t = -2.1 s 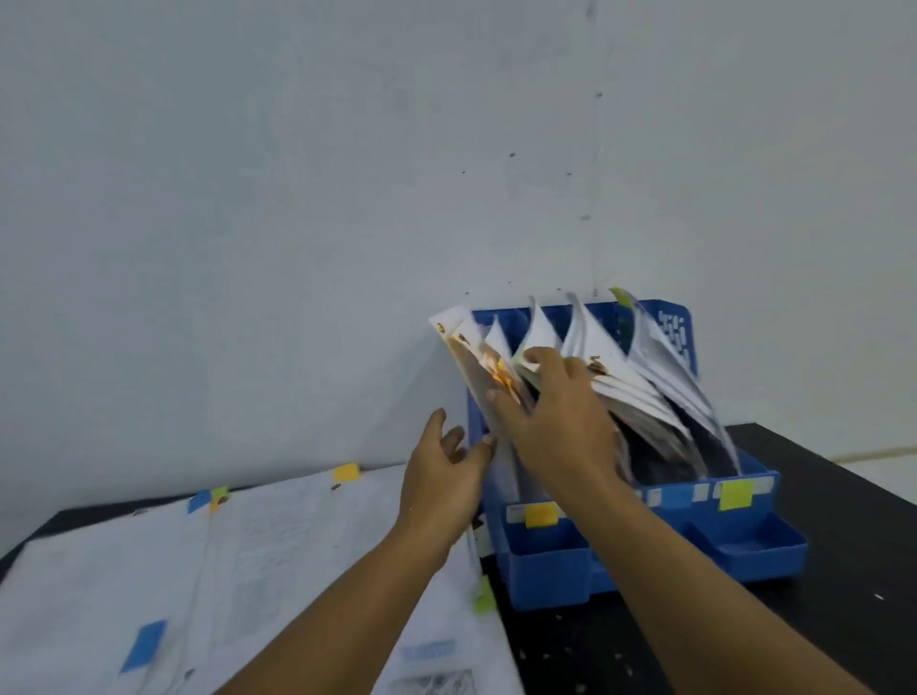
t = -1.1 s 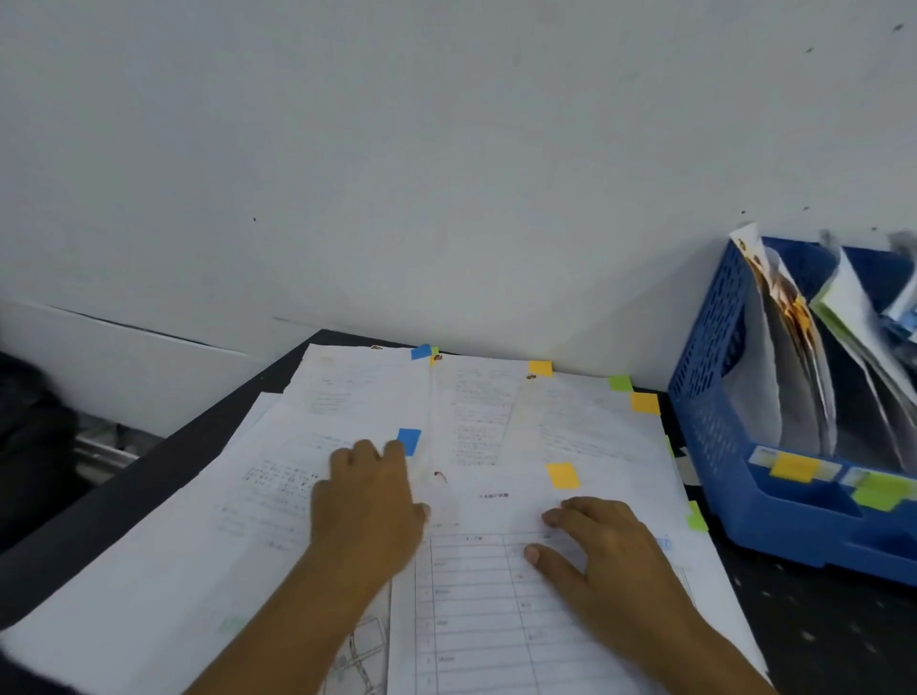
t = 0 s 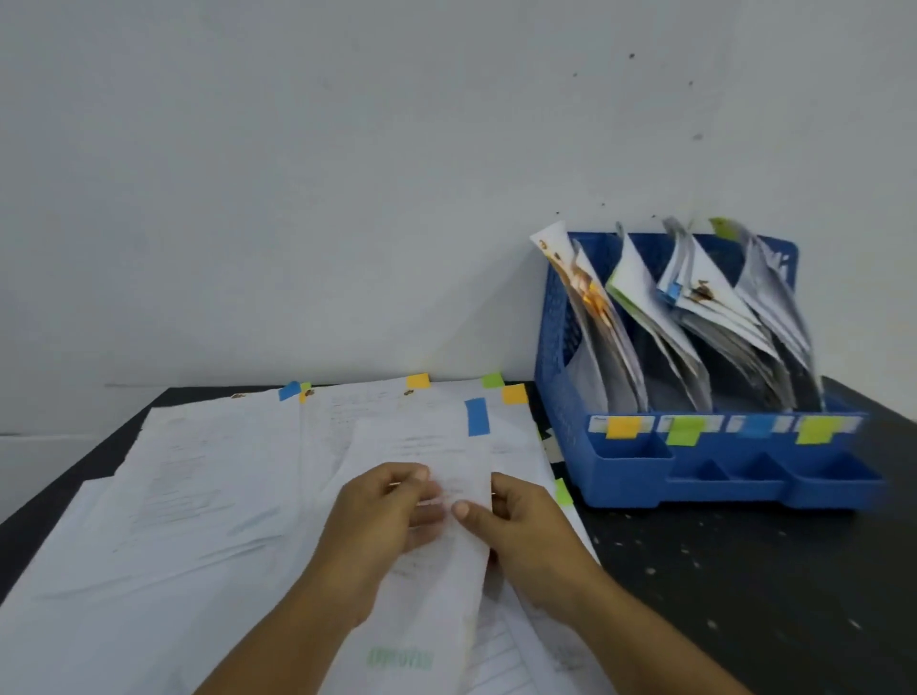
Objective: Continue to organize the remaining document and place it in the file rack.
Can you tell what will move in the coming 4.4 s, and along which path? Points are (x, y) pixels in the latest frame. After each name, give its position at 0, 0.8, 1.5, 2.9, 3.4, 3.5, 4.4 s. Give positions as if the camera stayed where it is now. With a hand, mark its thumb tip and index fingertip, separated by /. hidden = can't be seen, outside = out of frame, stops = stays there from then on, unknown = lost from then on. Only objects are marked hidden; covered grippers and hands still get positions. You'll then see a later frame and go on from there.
blue-tabbed sheet with green stamp: (418, 552) (506, 434) outside (725, 211) (712, 301) (710, 306) (710, 311)
left hand: (421, 474)/(433, 473) (427, 418)/(411, 399) (644, 280)/(638, 253) (684, 274)/(675, 267) (682, 275)/(675, 266) (688, 280)/(675, 269) (373, 504)/(374, 487)
right hand: (455, 499)/(444, 484) (583, 429)/(569, 416) outside (747, 202)/(733, 205) (751, 350)/(740, 357) (747, 350)/(739, 357) (456, 480)/(451, 477)

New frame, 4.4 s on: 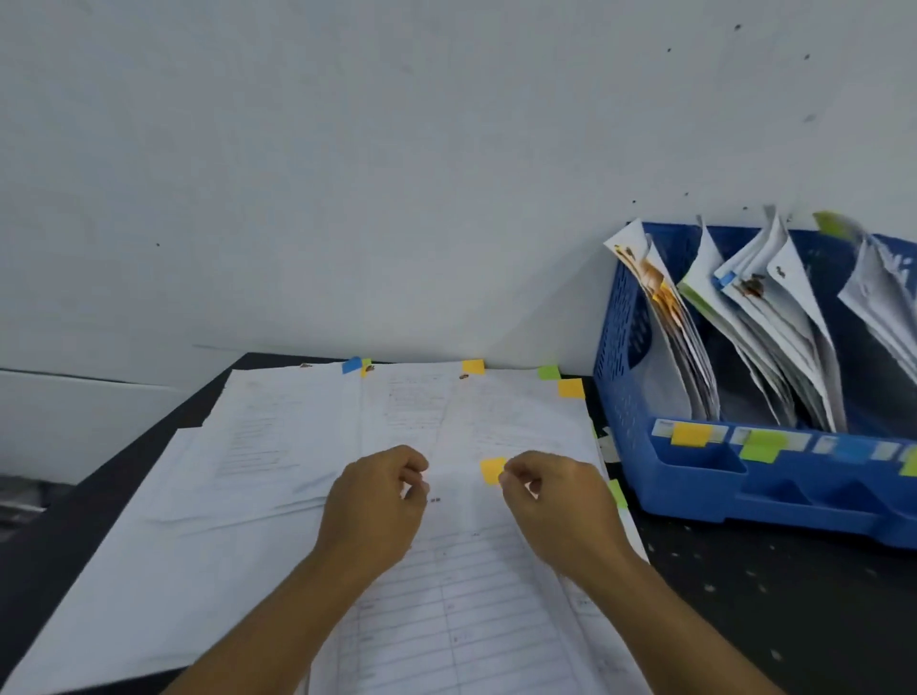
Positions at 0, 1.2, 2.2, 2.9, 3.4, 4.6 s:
blue-tabbed sheet with printed list: (272, 437) (369, 476) (500, 414) (726, 397) outside (854, 226)
left hand: (424, 481)/(426, 465) (456, 502)/(460, 510) (419, 403)/(416, 390) (589, 367)/(592, 342) (758, 259)/(751, 227) (789, 256)/(780, 263)
right hand: (506, 467)/(501, 464) (496, 451)/(487, 474) (607, 463)/(593, 450) (839, 363)/(814, 381) outside (874, 246)/(864, 284)

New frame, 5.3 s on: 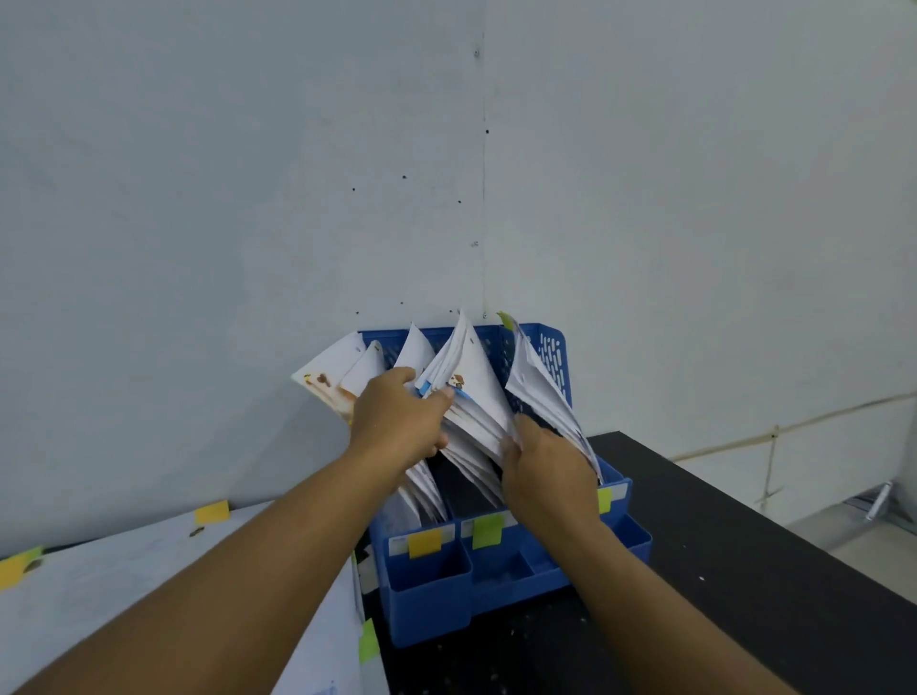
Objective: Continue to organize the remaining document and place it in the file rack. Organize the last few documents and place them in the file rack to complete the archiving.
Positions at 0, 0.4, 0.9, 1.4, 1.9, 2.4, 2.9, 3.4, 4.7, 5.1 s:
yellow-tabbed table form: hidden outside outside outside (187, 687) outside (190, 480) (310, 384) (379, 464) (379, 464)
left hand: (448, 384)/(419, 367) (251, 616)/(253, 613) outside outside outside/(196, 685) outside/(189, 569) (186, 582)/(182, 471) (304, 412)/(301, 332) (360, 514)/(344, 466) (142, 693)/(142, 648)
right hand: (515, 440)/(514, 437) (351, 558)/(357, 515) outside outside/(252, 682) (310, 587)/(299, 588) (198, 604)/(209, 589) (379, 416)/(398, 402) (440, 372)/(444, 359) (384, 413)/(409, 407) (247, 609)/(263, 574)

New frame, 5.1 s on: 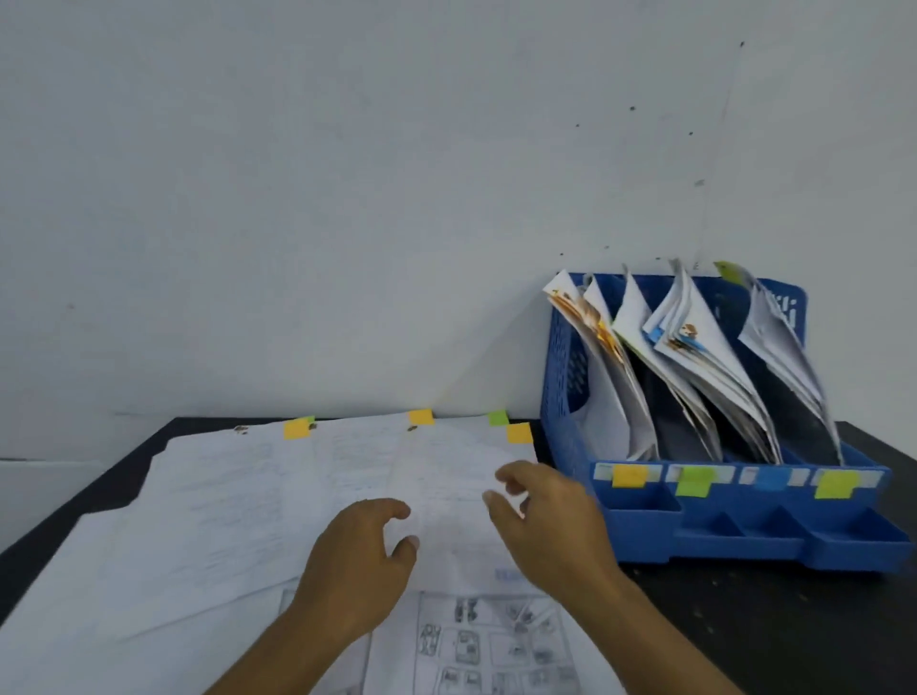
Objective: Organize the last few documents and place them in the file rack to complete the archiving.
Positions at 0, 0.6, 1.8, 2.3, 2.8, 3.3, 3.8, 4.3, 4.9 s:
yellow-tabbed sheet with blue stamp: (458, 516) (458, 516) (434, 544) (453, 517) (470, 439) (495, 379) (595, 296) (604, 316) (584, 352)
left hand: (415, 523)/(409, 493) (411, 570)/(394, 515) (345, 519)/(351, 478) (415, 519)/(396, 456) (495, 476)/(489, 439) (485, 392)/(468, 308) (568, 289)/(574, 213) (616, 314)/(587, 260) (616, 386)/(564, 336)
right hand: (487, 485)/(493, 464) (479, 564)/(515, 531) (505, 541)/(540, 469) (548, 484)/(538, 478) (481, 456)/(489, 444) (620, 318)/(637, 304) (668, 303)/(672, 290) (651, 305)/(664, 298) (630, 307)/(647, 303)

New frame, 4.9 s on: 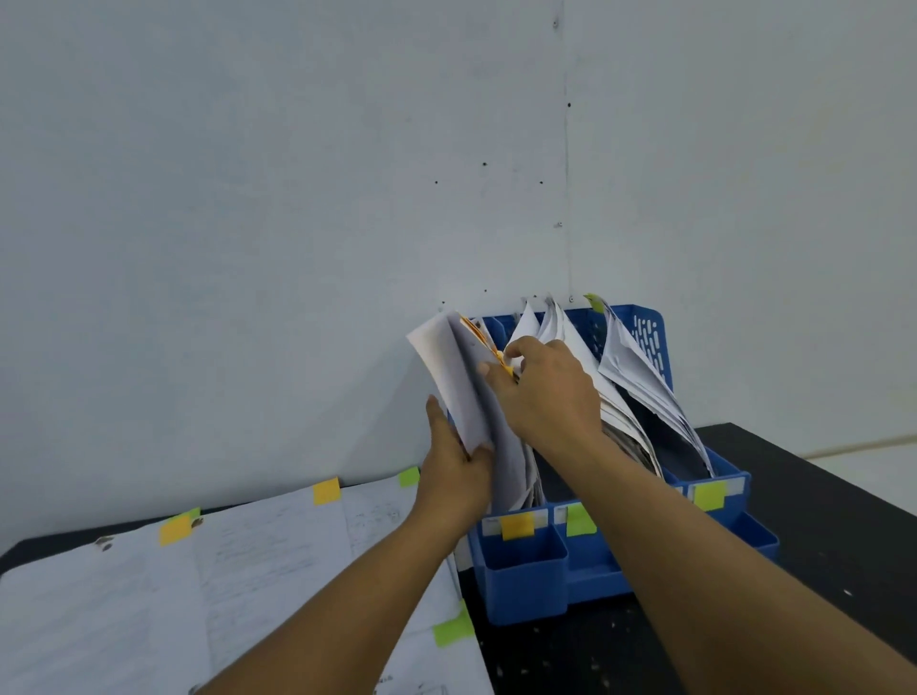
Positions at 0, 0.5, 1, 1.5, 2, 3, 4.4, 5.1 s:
yellow-tabbed sheet with blue stamp: (461, 401) (463, 440) (463, 440) (463, 440) (463, 440) (463, 440) hidden hidden
yellow-tabbed text sheet: (93, 623) (93, 623) (93, 623) outside outside (233, 692) (321, 438) (467, 366)
left hand: (490, 434)/(438, 389) (323, 575)/(319, 542) (243, 694)/(239, 650) outside/(323, 678) (213, 681)/(165, 625) (172, 659)/(122, 589) (321, 464)/(302, 380) (469, 387)/(440, 333)
right hand: (486, 356)/(508, 347) (385, 449)/(411, 404) (317, 655)/(338, 599) (335, 639)/(343, 615) (329, 686)/(367, 613) (373, 556)/(367, 560) (523, 367)/(557, 325) (514, 354)/(531, 335)

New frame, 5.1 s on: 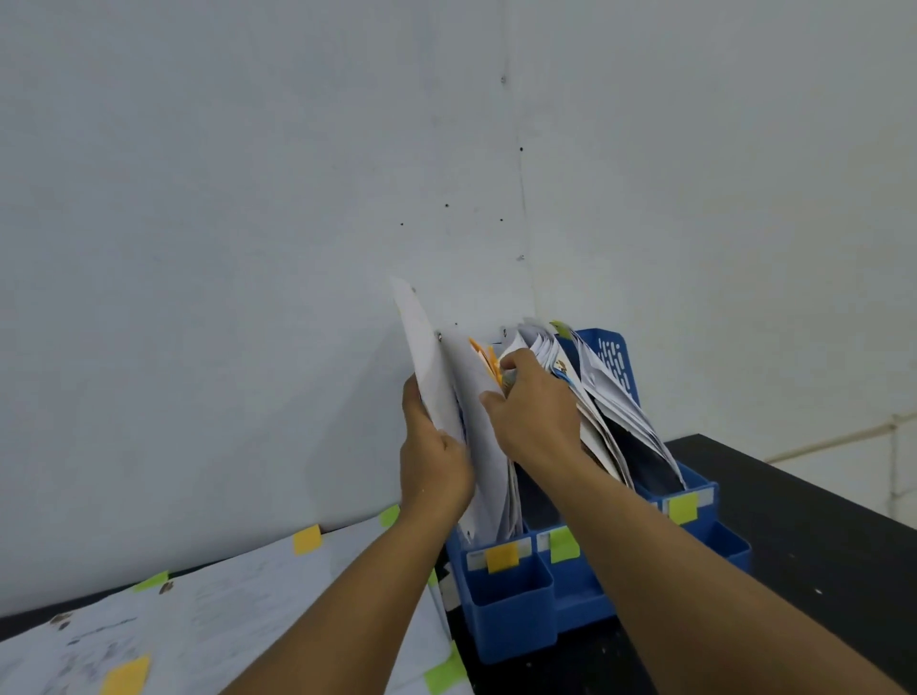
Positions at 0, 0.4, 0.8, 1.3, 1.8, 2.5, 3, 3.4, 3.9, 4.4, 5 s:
yellow-tabbed text sheet: (441, 401) (454, 416) (447, 441) (440, 479) (440, 479) (440, 479) (440, 479) (440, 479) (440, 479) (440, 479) hidden
yellow-tabbed sheet with blue stamp: (251, 609) (251, 609) (251, 609) (251, 609) (251, 609) (296, 661) (324, 668) (334, 659) (283, 627) (288, 603) (322, 536)
left hand: (445, 421)/(413, 370) (472, 463)/(449, 425) (467, 490)/(459, 476) (285, 660)/(281, 638) outside outside outside outside (291, 587)/(270, 540) (261, 557)/(279, 537) (290, 480)/(305, 442)
right hand: (486, 385)/(501, 366) (468, 388)/(494, 367) (445, 402)/(475, 379) (343, 545)/(372, 489) outside/(317, 645) (330, 659)/(378, 617) (351, 668)/(391, 590) (389, 608)/(381, 601) (305, 593)/(292, 579) (308, 589)/(316, 545) (475, 384)/(483, 395)

